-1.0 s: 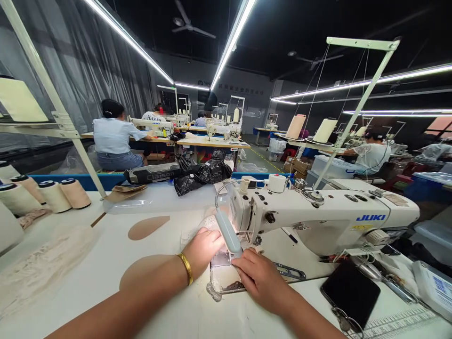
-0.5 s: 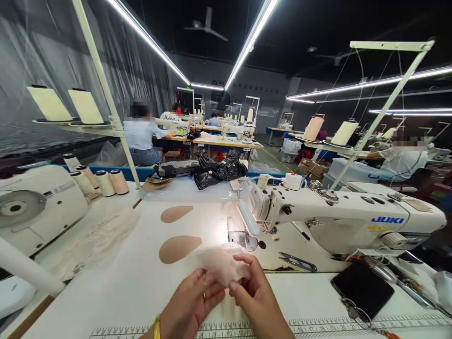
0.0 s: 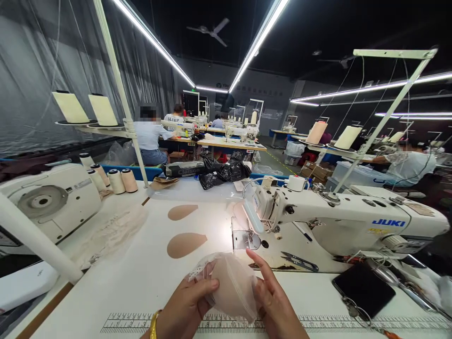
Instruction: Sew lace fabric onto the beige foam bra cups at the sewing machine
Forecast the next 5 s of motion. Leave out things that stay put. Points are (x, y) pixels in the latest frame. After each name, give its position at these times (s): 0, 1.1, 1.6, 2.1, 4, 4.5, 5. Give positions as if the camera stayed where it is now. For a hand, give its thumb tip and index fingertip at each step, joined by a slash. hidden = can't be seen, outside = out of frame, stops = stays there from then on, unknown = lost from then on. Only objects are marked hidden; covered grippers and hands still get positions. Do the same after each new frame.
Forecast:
beige foam bra cup with lace: (230, 285) (240, 281) (249, 275) (253, 263) (249, 247) (248, 245) (247, 243)
left hand: (222, 278)/(227, 262) (237, 256)/(238, 254) (237, 283)/(235, 288) (241, 270)/(244, 275) unknown
right hand: (259, 272)/(246, 248) (248, 286)/(255, 255) (253, 251)/(253, 260) (262, 247)/(254, 252) (272, 238)/(262, 237) (268, 242)/(259, 240) (270, 242)/(258, 242)

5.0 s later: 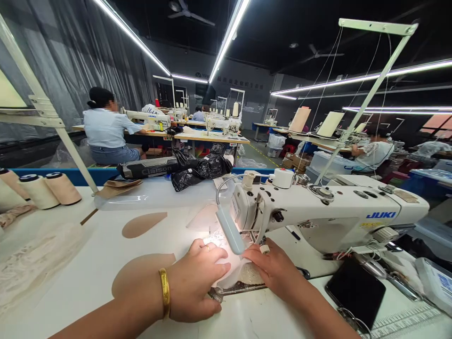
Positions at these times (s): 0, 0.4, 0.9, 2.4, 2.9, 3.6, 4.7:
beige foam bra cup with lace: (229, 261) (230, 259) (225, 252) (227, 256) (225, 257) (221, 244) (211, 236)
left hand: (215, 305)/(220, 285) (209, 280)/(224, 280) (214, 267)/(229, 265) (214, 265)/(226, 270) (222, 273)/(228, 267) (220, 265)/(224, 267) (226, 258)/(225, 266)
right hand: (256, 256)/(241, 258) (258, 271)/(256, 279) (247, 261)/(238, 261) (254, 249)/(246, 250) (251, 258)/(246, 262) (251, 264)/(240, 268) (248, 257)/(241, 261)

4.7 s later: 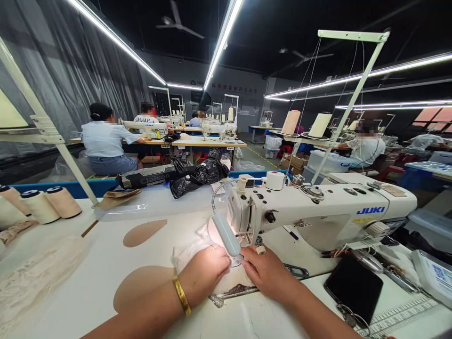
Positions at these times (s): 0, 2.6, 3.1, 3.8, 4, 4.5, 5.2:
cream patterned lace piece: hidden hidden hidden outside outside outside (102, 334)
black thread snips: (296, 272) hidden hidden (280, 274) (260, 337) outside (284, 292)
left hand: (226, 262)/(225, 270) (68, 258)/(61, 255) unknown

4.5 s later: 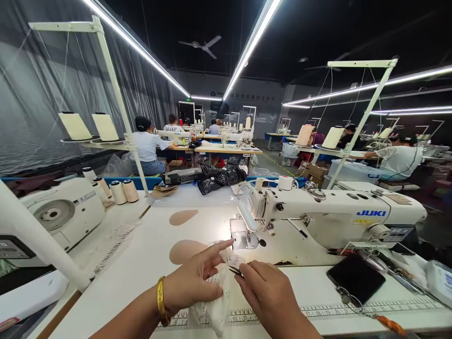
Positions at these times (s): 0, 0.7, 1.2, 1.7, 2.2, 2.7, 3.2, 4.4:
beige teardrop foam bra cup: (183, 217) (183, 217) (183, 217) (183, 217) (183, 217) (183, 217) (183, 217) (219, 294)
sheer cream lace piece: (218, 299) (228, 273) (247, 253) (219, 276) (232, 283) (227, 280) stops
cream patterned lace piece: (206, 307) (183, 252) (171, 244) stops
black thread snips: (240, 273) (289, 262) (303, 264) stops
left hand: (225, 300)/(235, 240) (186, 224)/(191, 205) (244, 253)/(237, 255) (214, 265)/(207, 272) (202, 261)/(201, 244) (233, 258)/(223, 266) (223, 263)/(214, 259) (235, 293)/(254, 245)
right hand: (242, 272)/(241, 275) (286, 264)/(284, 255) (241, 284)/(240, 270) (237, 276)/(236, 261) (245, 275)/(246, 283) (238, 278)/(236, 284) (245, 251)/(245, 269) (238, 275)/(233, 275)

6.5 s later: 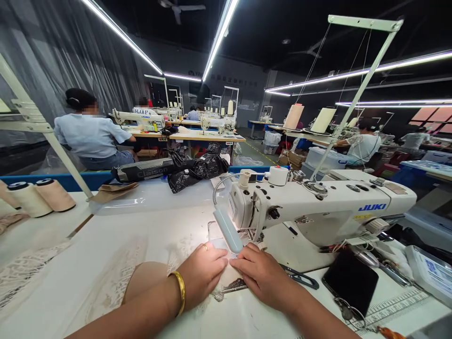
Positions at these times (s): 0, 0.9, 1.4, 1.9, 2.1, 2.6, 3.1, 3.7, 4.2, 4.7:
beige teardrop foam bra cup: (225, 264) (219, 249) (207, 290) outside outside outside outside (226, 309) (228, 281) (229, 277)
sheer cream lace piece: (218, 273) (206, 253) (204, 272) (201, 326) (190, 326) (189, 317) (197, 308) (217, 331) (223, 317) (230, 313)
left hand: (222, 268)/(228, 270) (223, 255)/(223, 257) (218, 294)/(221, 287) (188, 307)/(203, 301) (191, 309)/(201, 302) (203, 327)/(210, 302) (215, 311)/(227, 306) (208, 332)/outside (216, 313)/(221, 322) (220, 304)/(223, 310)
right hand: (245, 269)/(230, 268) (246, 263)/(232, 262) (219, 279)/(217, 254) outside/(232, 289) outside/(234, 288) outside/(240, 280) outside/(241, 278) (236, 267)/(236, 281) (246, 263)/(236, 271) (248, 259)/(235, 265)

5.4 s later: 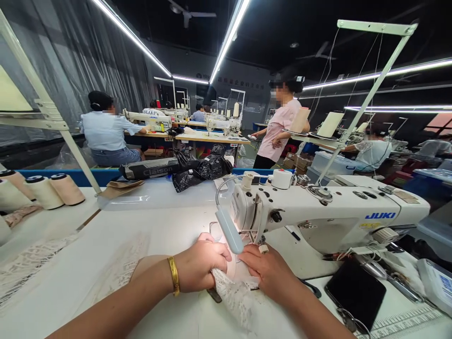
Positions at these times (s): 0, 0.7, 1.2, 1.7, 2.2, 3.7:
beige teardrop foam bra cup: (230, 264) (227, 255) (227, 252) (226, 251) (226, 258) (230, 258)
sheer cream lace piece: (234, 292) (235, 283) (240, 272) (238, 266) (229, 273) (242, 269)
left hand: (215, 277)/(220, 283) (217, 264)/(215, 275) (226, 258)/(222, 272) (222, 267)/(220, 274) (213, 290)/(226, 285) (222, 260)/(225, 269)
right hand: (254, 263)/(240, 265) (250, 276)/(244, 287) (256, 261)/(245, 261) (255, 257)/(245, 256) (245, 272)/(232, 269) (253, 249)/(246, 251)

